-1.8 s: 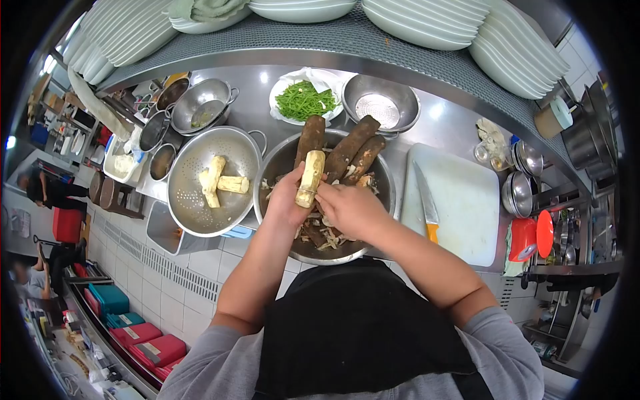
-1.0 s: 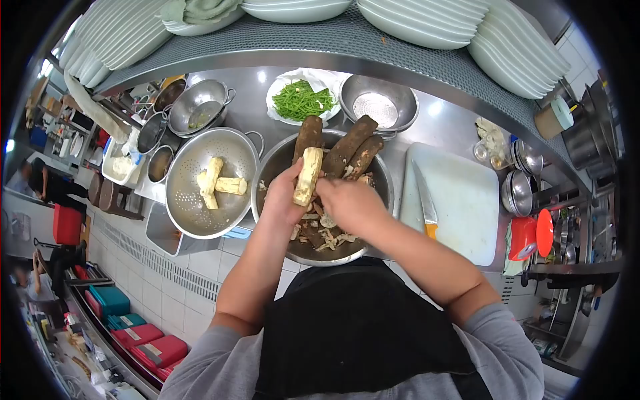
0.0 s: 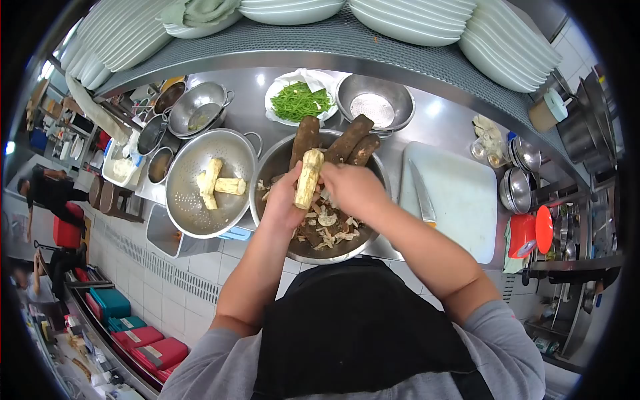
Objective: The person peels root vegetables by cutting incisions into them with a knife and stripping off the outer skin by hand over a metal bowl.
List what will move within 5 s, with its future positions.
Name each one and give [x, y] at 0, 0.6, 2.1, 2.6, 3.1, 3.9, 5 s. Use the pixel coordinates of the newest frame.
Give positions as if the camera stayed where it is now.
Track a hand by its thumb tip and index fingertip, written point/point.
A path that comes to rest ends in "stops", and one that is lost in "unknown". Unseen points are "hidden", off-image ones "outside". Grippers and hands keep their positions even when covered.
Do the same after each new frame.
peeled cassava piece: [309, 178] [310, 181] [305, 178] [300, 173] [279, 175] [229, 177] [229, 177]
black-handled paring knife: hidden [328, 186] [323, 156] [314, 174] [328, 199] [351, 224] [395, 209]
left hand: [298, 164]/[316, 165] [298, 164]/[317, 167] [293, 162]/[311, 165] [287, 160]/[304, 159] [262, 162]/[279, 163] [304, 202]/[302, 202] [318, 223]/[309, 204]
right hand: [327, 178]/[331, 176] [336, 171]/[341, 171] [328, 160]/[333, 160] [321, 176]/[327, 178] [332, 204]/[338, 215] [355, 222]/[341, 223] [383, 203]/[370, 200]

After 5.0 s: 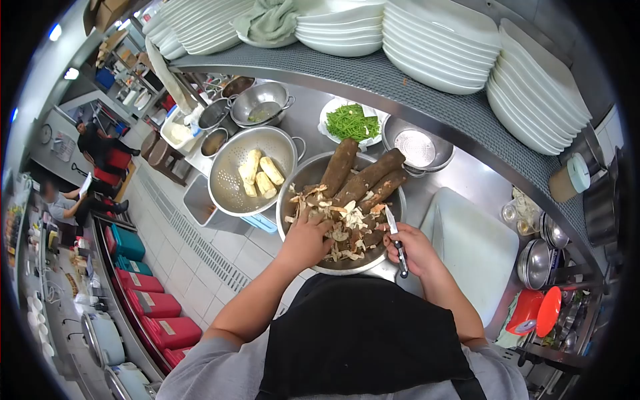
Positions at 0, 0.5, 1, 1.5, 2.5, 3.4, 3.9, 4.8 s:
black-handled paring knife: [397, 243] [444, 236] [449, 238] [443, 244] [461, 234] [462, 247] stops
large orange-handled knife: [428, 225] [428, 225] [428, 225] [428, 225] [428, 225] [414, 233] [323, 207] [363, 194]
brown cassava root: [338, 170] [341, 158] [334, 156] [343, 177] [347, 172] [331, 182] stops
thick brown cassava root: [364, 180] [364, 180] [364, 180] [364, 180] [364, 180] [343, 197] [327, 213] [302, 197]
left hand: [328, 234]/[326, 215] [351, 168]/[333, 154] [349, 161]/[329, 139] [353, 188]/[342, 163] [352, 195]/[346, 176] [320, 228]/[301, 216] [313, 247]/[294, 237] [308, 215]/[296, 196]
right hand: [391, 234]/[381, 229] [440, 241]/[437, 231] [446, 245]/[445, 236] [436, 245]/[438, 235] [461, 247]/[467, 230] [421, 276]/[430, 265] [345, 237]/[354, 227] [371, 220]/[380, 212]

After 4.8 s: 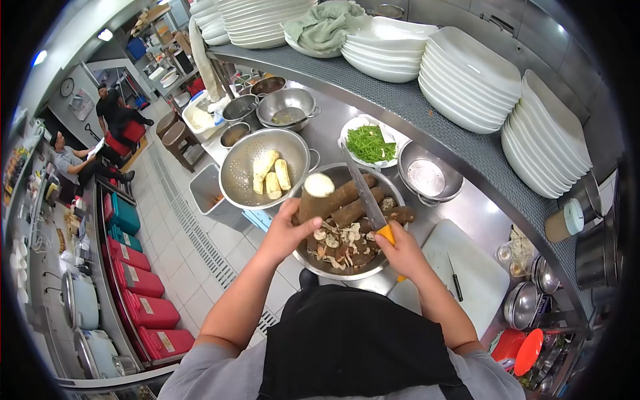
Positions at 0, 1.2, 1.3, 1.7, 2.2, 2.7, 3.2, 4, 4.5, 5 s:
black-handled paring knife: [455, 277] [455, 277] [455, 277] [455, 277] [455, 277] [453, 270] [436, 263] [352, 215] [348, 215] [344, 239]
large orange-handled knife: [373, 210] [376, 221] [353, 220] [399, 220] [442, 265] [435, 254] stops
thick brown cassava root: [315, 203] [323, 225] [323, 225] [314, 225] [329, 228] [325, 226] [325, 237] [338, 225] [340, 210] [327, 190]
left hand: [319, 220]/[309, 201] [305, 228]/[300, 222] [304, 225]/[300, 219] [292, 215]/[303, 213] [307, 200]/[333, 211] [342, 213]/[331, 204] [327, 213]/[339, 216] [325, 204]/[334, 192] [317, 182]/[334, 184] [296, 161]/[322, 166]
right hand: [376, 236]/[385, 230] [361, 246]/[371, 233] [361, 254]/[371, 245] [397, 258]/[406, 248] [425, 301]/[436, 288] [453, 288]/[459, 271] [436, 264]/[440, 253] [353, 227]/[362, 228] [351, 229]/[357, 229] [351, 250]/[354, 250]

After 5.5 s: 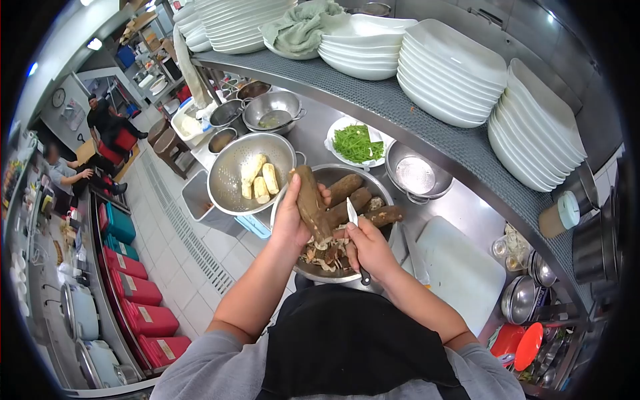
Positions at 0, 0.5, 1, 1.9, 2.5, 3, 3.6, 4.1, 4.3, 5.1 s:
black-handled paring knife: [358, 240] [346, 222] [338, 214] [332, 235] [337, 247] [336, 237] [342, 255] hidden hidden hidden
thick brown cassava root: [312, 205] [320, 226] [320, 229] [306, 205] [309, 210] [290, 200] [301, 207] [303, 208] [303, 209] [312, 213]
left hand: [293, 175]/[315, 178] [304, 194]/[321, 197] [304, 200]/[323, 193] [301, 174]/[305, 170] [296, 178]/[305, 173] [254, 173]/[278, 163] [268, 181]/[291, 169] [273, 181]/[285, 174] [270, 183]/[285, 178] [286, 190]/[300, 183]
right hand: [351, 221]/[342, 230] [347, 228]/[352, 239] [340, 223]/[348, 227] [335, 245]/[342, 246] [340, 257]/[347, 255] [345, 246]/[337, 221] [343, 255]/[328, 229] [341, 247]/[332, 222] [341, 247]/[334, 223] [339, 244]/[328, 218]

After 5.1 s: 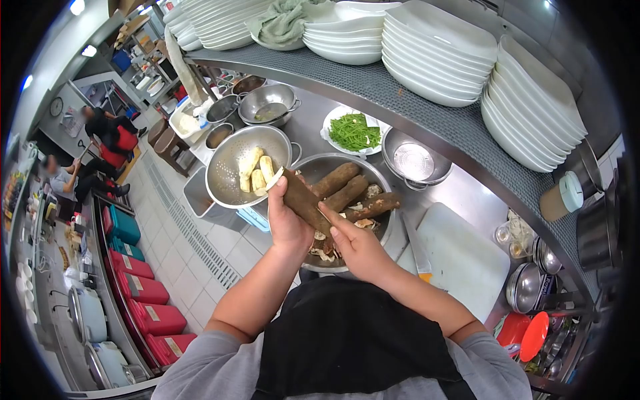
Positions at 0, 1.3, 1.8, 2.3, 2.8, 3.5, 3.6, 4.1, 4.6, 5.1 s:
black-handled paring knife: hidden hidden [345, 243] hidden hidden hidden hidden [336, 221] [340, 235] [348, 240]
right hand: [332, 232]/[321, 206] [336, 232]/[325, 198] [334, 224]/[322, 200] [341, 233]/[334, 203] [332, 229]/[327, 200] [333, 226]/[328, 197] [335, 223]/[328, 200] [339, 227]/[338, 199] [344, 239]/[334, 215] [346, 230]/[334, 212]

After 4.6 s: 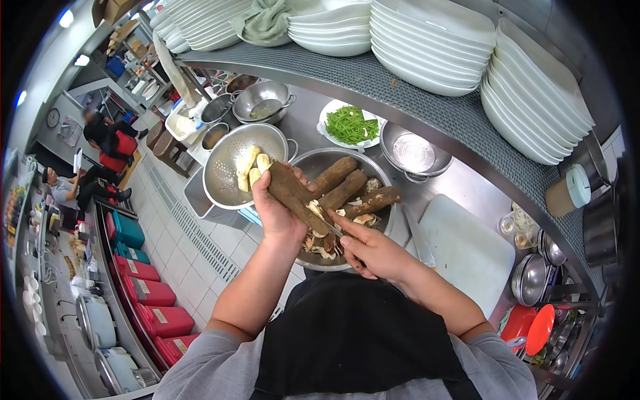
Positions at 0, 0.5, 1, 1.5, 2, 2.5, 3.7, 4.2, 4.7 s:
black-handled paring knife: [338, 235] [347, 239] [342, 233] [345, 238] [338, 227] [340, 231] [339, 230] [340, 232] [347, 245]
left hand: [262, 173]/[287, 166] [261, 174]/[279, 167] [256, 172]/[281, 166] [257, 172]/[283, 166] [256, 170]/[281, 165] [261, 173]/[284, 166] [269, 173]/[293, 170] [270, 174]/[294, 175] [272, 176]/[296, 178]
right hand: [342, 239]/[331, 214] [343, 229]/[331, 210] [340, 239]/[333, 210] [343, 242]/[332, 216] [344, 232]/[336, 202] [344, 236]/[336, 208] [342, 236]/[336, 207] [340, 240]/[334, 210] [341, 234]/[326, 218]

